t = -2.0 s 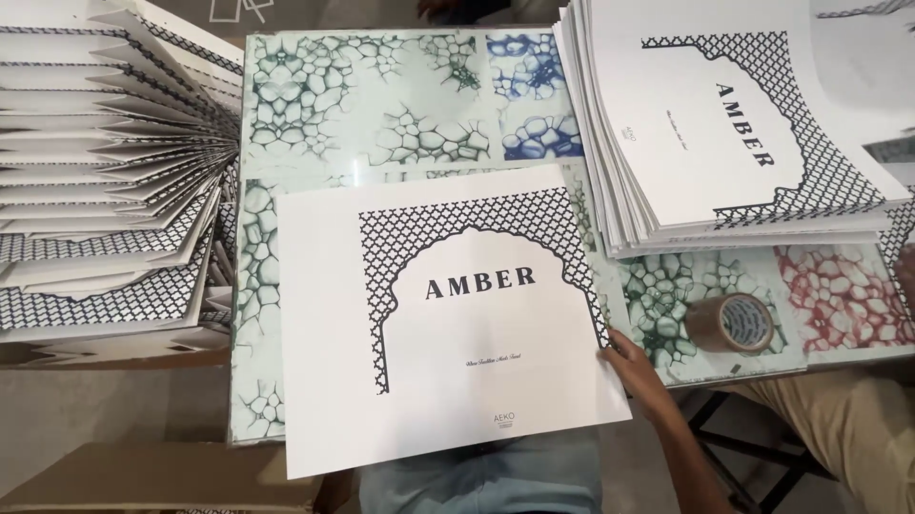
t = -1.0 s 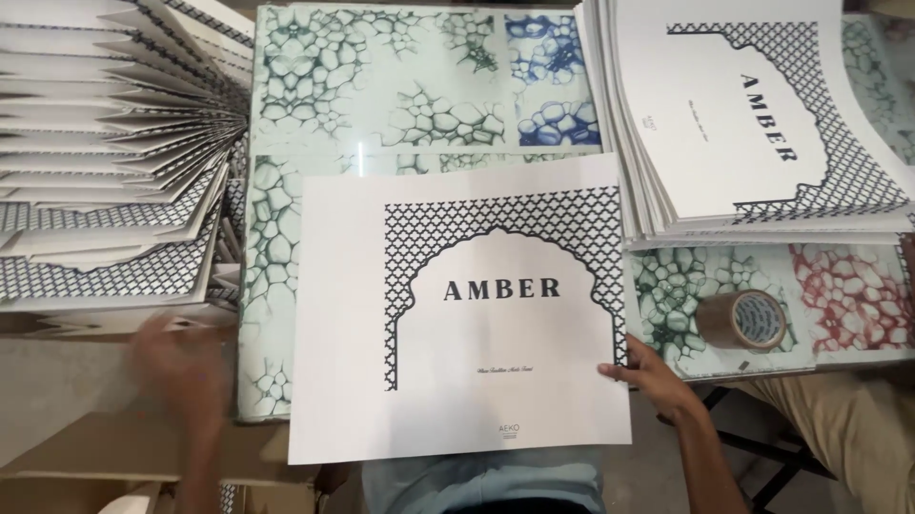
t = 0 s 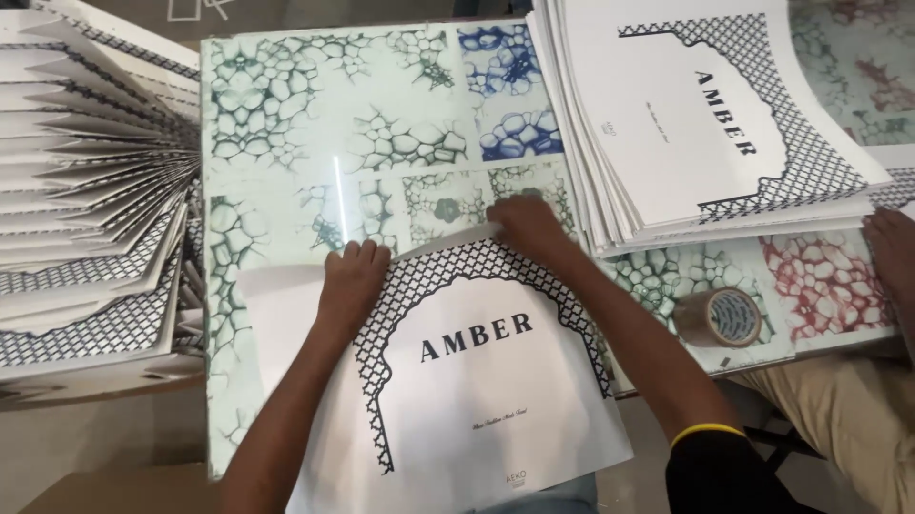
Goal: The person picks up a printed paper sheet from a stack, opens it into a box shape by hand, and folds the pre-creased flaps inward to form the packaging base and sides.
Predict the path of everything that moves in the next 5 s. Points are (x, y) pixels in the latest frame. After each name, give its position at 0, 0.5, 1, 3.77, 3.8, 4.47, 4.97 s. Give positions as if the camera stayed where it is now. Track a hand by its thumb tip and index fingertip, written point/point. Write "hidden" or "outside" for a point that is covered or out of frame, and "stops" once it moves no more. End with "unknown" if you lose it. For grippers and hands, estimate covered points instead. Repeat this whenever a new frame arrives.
white AMBER printed paper bag: (436, 364) (428, 368) (425, 371) (368, 227) (378, 231) (406, 182) (507, 184)
left hand: (377, 268)/(381, 256) (381, 309)/(373, 261) (342, 313)/(317, 263) unknown
right hand: (501, 240)/(491, 223) (488, 270)/(485, 231) (497, 253)/(506, 216) (607, 209)/(589, 203) (612, 214)/(592, 203) (455, 321)/(550, 208) (484, 308)/(551, 182)

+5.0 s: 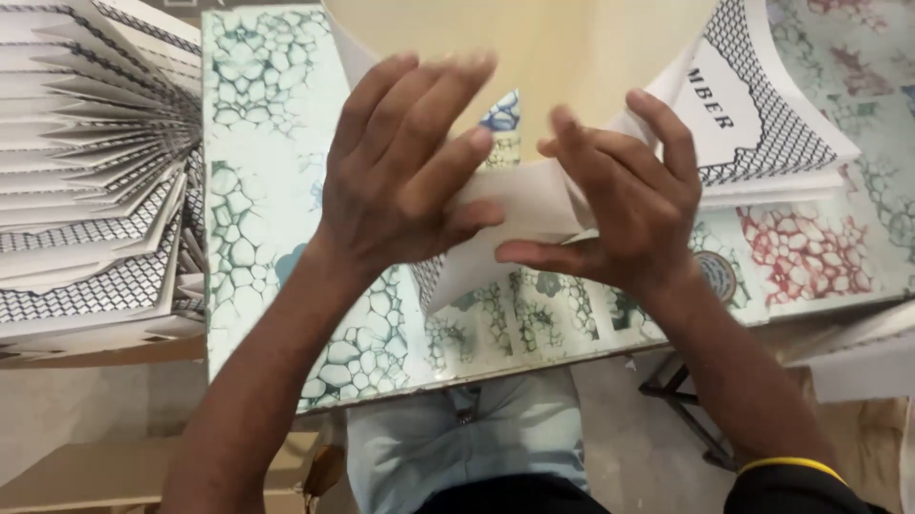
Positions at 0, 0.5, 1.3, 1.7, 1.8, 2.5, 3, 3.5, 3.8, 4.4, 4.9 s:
white AMBER printed paper bag: (515, 128) (556, 118) (527, 163) (571, 118) (555, 110) (329, 251) (380, 297) (339, 340) (336, 322) (352, 321) (374, 293)
brown tape roll: (709, 278) (709, 278) (709, 278) (709, 278) (709, 278) (700, 281) (523, 219) (121, 265) outside outside hidden
left hand: (505, 213)/(479, 135) (544, 245)/(473, 211) (593, 369)/(525, 295) (608, 269)/(509, 246) (620, 288)/(524, 257) (352, 355)/(351, 360) (403, 457)/(381, 442) (163, 276)/(90, 233) outside outside outside
right hand: (492, 254)/(555, 129) (530, 257)/(564, 190) (585, 366)/(612, 306) (542, 290)/(578, 254) (571, 289)/(601, 265) (662, 291)/(716, 268) (549, 250)/(538, 215) (275, 314)/(264, 262) (360, 485)/(332, 393) (429, 446)/(375, 418) (475, 397)/(415, 377)

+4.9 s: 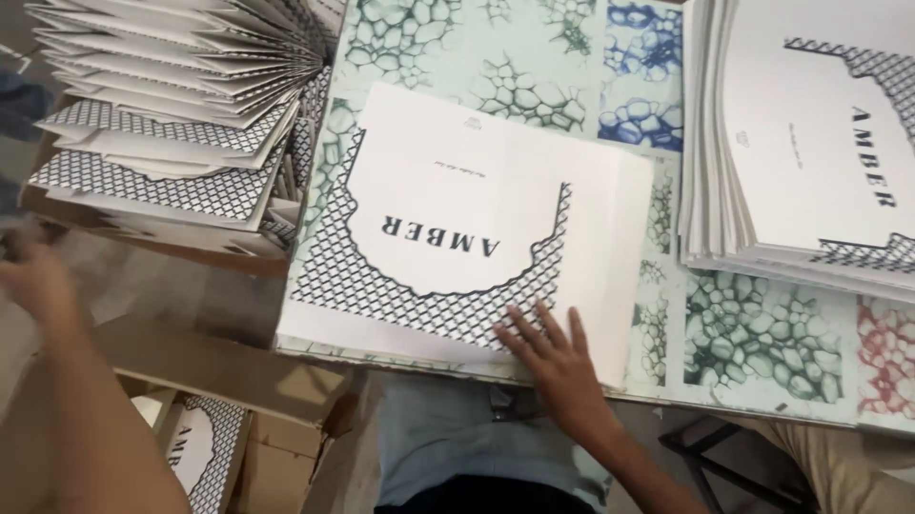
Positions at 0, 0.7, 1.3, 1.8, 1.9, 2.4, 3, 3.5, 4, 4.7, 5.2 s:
white AMBER printed paper bag: (472, 236) (508, 228) (712, 311) (725, 162) (719, 139) (597, 176) (609, 175) (626, 198) (660, 267) (532, 300) (522, 309)
left hand: (31, 236)/(16, 244) (320, 410)/(307, 408) (482, 472)/(518, 475) (639, 386)/(639, 266) (654, 352)/(648, 246) (552, 374)/(515, 254) (522, 326)/(467, 320) (344, 270)/(313, 222) (236, 342)/(335, 293) (416, 154)/(400, 159) (461, 172)/(435, 180)
right hand: (542, 364)/(493, 327) (601, 345)/(558, 322) unknown

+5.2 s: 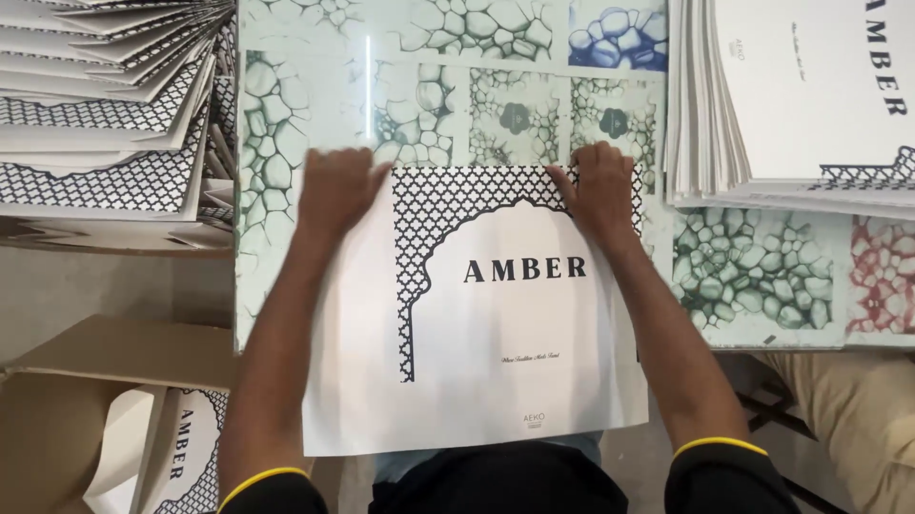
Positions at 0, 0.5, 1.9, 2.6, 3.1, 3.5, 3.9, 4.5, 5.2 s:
white AMBER printed paper bag: (475, 307) (477, 296) (486, 289) (490, 281) (498, 279) (493, 273) (490, 297) (494, 349) (502, 271)
left hand: (388, 163)/(362, 175) (367, 158)/(351, 159) (314, 129)/(319, 170) (420, 171)/(403, 130) (417, 180)/(387, 122) (369, 244)/(320, 216) (418, 297)/(324, 254) (435, 358)/(312, 250) (350, 234)/(338, 208)
right hand: (549, 170)/(577, 163) (528, 166)/(554, 140) (490, 144)/(500, 156) (471, 148)/(483, 132) (587, 154)/(630, 110) (514, 151)/(537, 120) (398, 183)/(448, 174) (328, 143)/(391, 167) (461, 102)/(510, 40)

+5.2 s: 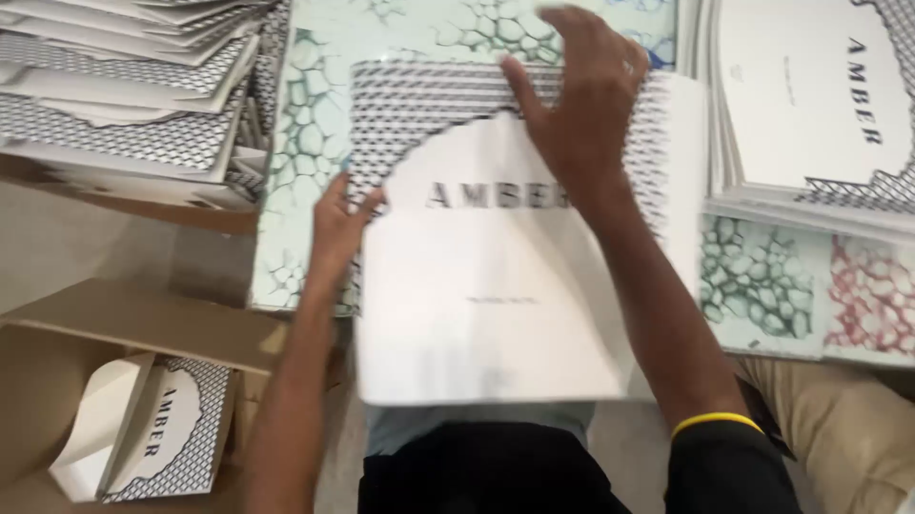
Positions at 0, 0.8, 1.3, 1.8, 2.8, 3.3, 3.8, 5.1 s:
white AMBER printed paper bag: (522, 236) (473, 236) (478, 220) (484, 217) (509, 198) (487, 188) (473, 189) (480, 204)
left hand: (380, 196)/(369, 174) (392, 145)/(377, 94) (396, 139)/(376, 82) (393, 178)/(356, 135) (387, 210)/(385, 221) (378, 202)/(351, 160) (396, 197)/(382, 150) (378, 318)/(421, 292)
right hand: (508, 69)/(556, 18) (550, 176)/(590, 135) (555, 164)/(611, 116) (575, 258)/(621, 212) (594, 244)/(624, 222) (578, 227)/(623, 195) (540, 164)/(571, 108) (554, 118)/(567, 88)

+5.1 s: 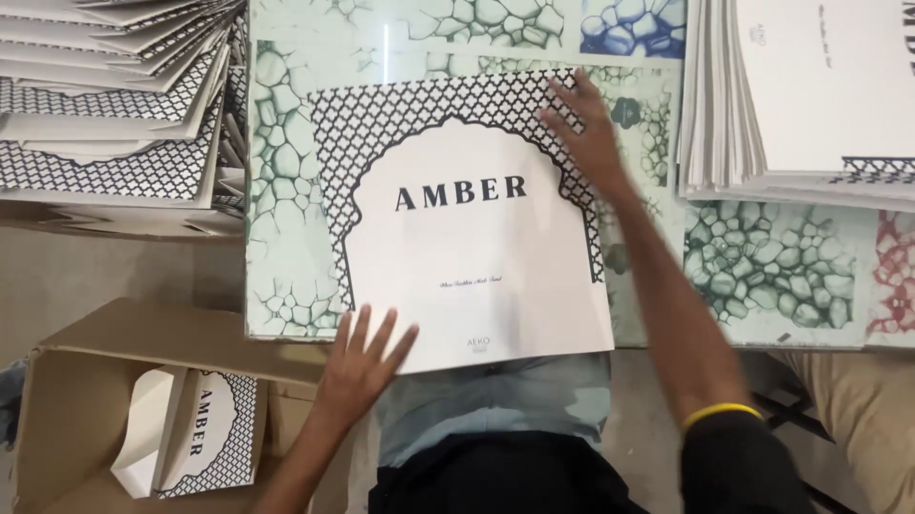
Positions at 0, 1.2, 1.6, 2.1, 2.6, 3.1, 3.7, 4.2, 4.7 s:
white AMBER printed paper bag: (465, 221) (492, 184) (491, 179) (497, 179) (494, 177) (499, 181) (502, 215) (500, 186) (502, 187)
left hand: (372, 344)/(411, 317) (505, 276)/(487, 230) (508, 269)/(481, 222) (421, 237)/(347, 188) (403, 213)/(359, 181) (398, 161)/(414, 152) (453, 140)/(483, 134) (477, 116)/(498, 132) (499, 211)/(495, 233)
right hand: (540, 119)/(554, 81) (481, 186)/(511, 121) (479, 199)/(478, 97) (484, 214)/(485, 110) (479, 222)/(487, 112) (480, 243)/(491, 130) (487, 208)/(492, 110) (476, 286)/(484, 176) (476, 260)/(480, 201)

